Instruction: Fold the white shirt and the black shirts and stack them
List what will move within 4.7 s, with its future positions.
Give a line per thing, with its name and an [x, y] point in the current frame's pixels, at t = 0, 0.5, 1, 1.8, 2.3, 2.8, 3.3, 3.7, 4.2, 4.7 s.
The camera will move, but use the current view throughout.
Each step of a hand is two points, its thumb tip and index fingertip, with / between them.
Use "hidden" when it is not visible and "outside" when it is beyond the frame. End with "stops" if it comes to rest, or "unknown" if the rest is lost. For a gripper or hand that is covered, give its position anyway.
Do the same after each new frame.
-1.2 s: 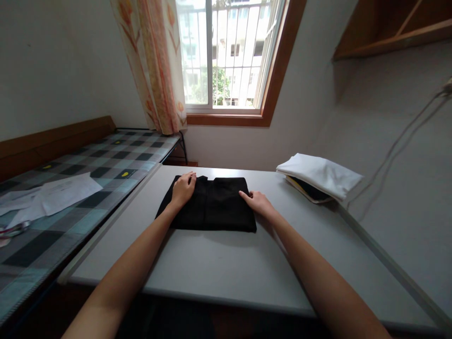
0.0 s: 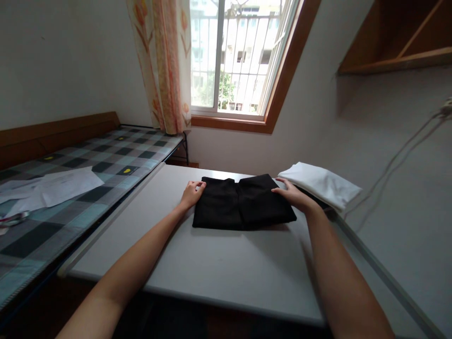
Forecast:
black T-shirt with pink lettering: [241, 202] [218, 200] [218, 201] [217, 197] [229, 193] [226, 193] stops
left hand: [205, 184]/[205, 185] [202, 179]/[204, 188] [206, 187]/[200, 184] [211, 186]/[205, 179] [226, 197]/[234, 195] [206, 186]/[208, 179] [204, 191]/[210, 181] [211, 199]/[215, 186] stops
right hand: [271, 189]/[273, 179] [221, 196]/[220, 187] [229, 201]/[230, 189] [236, 196]/[236, 188] [263, 187]/[263, 181] [247, 192]/[247, 189] [246, 202]/[246, 203] [246, 205]/[246, 208] [228, 202]/[228, 191] [224, 213]/[223, 194]

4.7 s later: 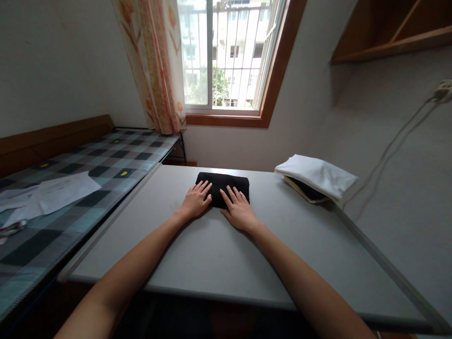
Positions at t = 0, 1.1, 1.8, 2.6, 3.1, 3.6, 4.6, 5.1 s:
black T-shirt with pink lettering: [222, 188] [220, 188] [224, 186] [249, 183] [342, 128] [319, 170] stops
left hand: [211, 195]/[213, 185] [216, 204]/[220, 195] [213, 198]/[219, 185] [194, 181]/[198, 183] [204, 191]/[205, 197] [206, 193]/[205, 199] [215, 204]/[212, 189] unknown
right hand: [221, 210]/[220, 191] [223, 205]/[225, 189] [238, 197]/[232, 185] [248, 173]/[246, 165] [316, 134]/[323, 121] [294, 176]/[302, 163] [241, 198]/[245, 189] unknown

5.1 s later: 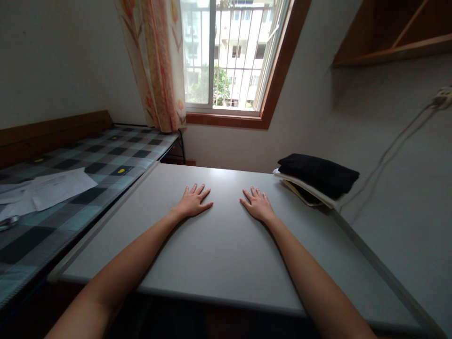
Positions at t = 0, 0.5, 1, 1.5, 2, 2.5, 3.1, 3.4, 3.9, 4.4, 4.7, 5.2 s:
black T-shirt with pink lettering: [319, 173] [319, 173] [319, 173] [319, 173] [319, 173] [319, 173] [319, 173] [319, 173] [318, 171] [315, 144] [256, 172] [229, 205]

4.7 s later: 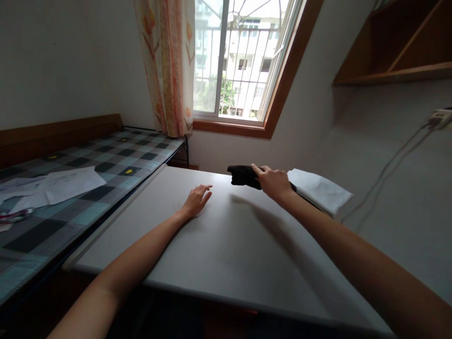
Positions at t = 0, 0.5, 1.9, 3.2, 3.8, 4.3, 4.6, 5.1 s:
black T-shirt with pink lettering: [258, 179] [232, 208] [226, 197] [228, 197] [233, 199] [235, 198] stops
left hand: [210, 193]/[212, 188] [211, 189]/[214, 184] [206, 208]/[220, 198] [222, 218]/[223, 205] stops
right hand: [257, 177]/[253, 165] [227, 195]/[222, 190] [232, 219]/[233, 200] [267, 202]/[265, 197] [282, 207]/[281, 202] [287, 202]/[289, 200] [263, 200]/[259, 196] [254, 204]/[255, 198]

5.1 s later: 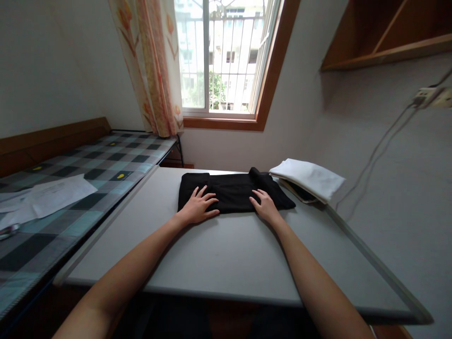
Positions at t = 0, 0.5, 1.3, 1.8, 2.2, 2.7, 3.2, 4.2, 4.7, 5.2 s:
black T-shirt with pink lettering: [232, 193] [232, 193] [218, 195] [216, 195] [216, 195] [216, 195] [217, 198] [218, 199] [222, 202] [222, 201]
left hand: [218, 213]/[219, 202] [191, 182]/[189, 180] [143, 175]/[135, 168] [198, 192]/[198, 181] [200, 190]/[199, 187] [209, 206]/[210, 205] [199, 198]/[202, 200] [204, 192]/[211, 187] [207, 206]/[213, 202] [215, 195]/[217, 189]
right hand: [250, 197]/[251, 191] [249, 201]/[248, 195] [248, 198]/[247, 201] [255, 199]/[256, 190] [255, 199]/[255, 192] [257, 197]/[253, 193] [253, 200]/[252, 199] [246, 199]/[251, 188] [238, 203]/[238, 185] [223, 177]/[222, 184]

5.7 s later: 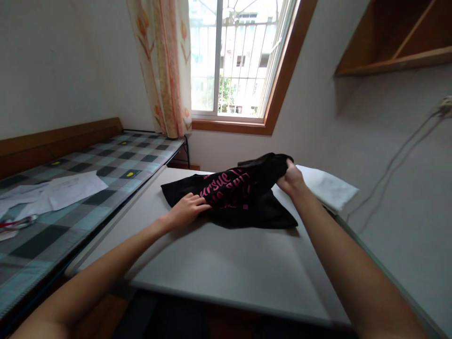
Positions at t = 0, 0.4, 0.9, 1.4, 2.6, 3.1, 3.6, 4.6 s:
black T-shirt with pink lettering: [230, 194] [218, 202] [218, 202] [220, 204] [217, 203] [214, 202] [210, 198] [167, 181]
left hand: [201, 209]/[210, 207] [175, 196]/[178, 200] [186, 210]/[187, 188] [171, 197]/[160, 200] [170, 201]/[175, 198] [190, 171]/[188, 180] [214, 188]/[211, 174] [178, 186]/[190, 184]
right hand: [281, 155]/[272, 156] [274, 198]/[268, 189] [248, 193]/[238, 183] [261, 190]/[259, 187] [292, 192]/[291, 190] [232, 198]/[232, 196] [218, 164]/[212, 167] [234, 206]/[232, 201]

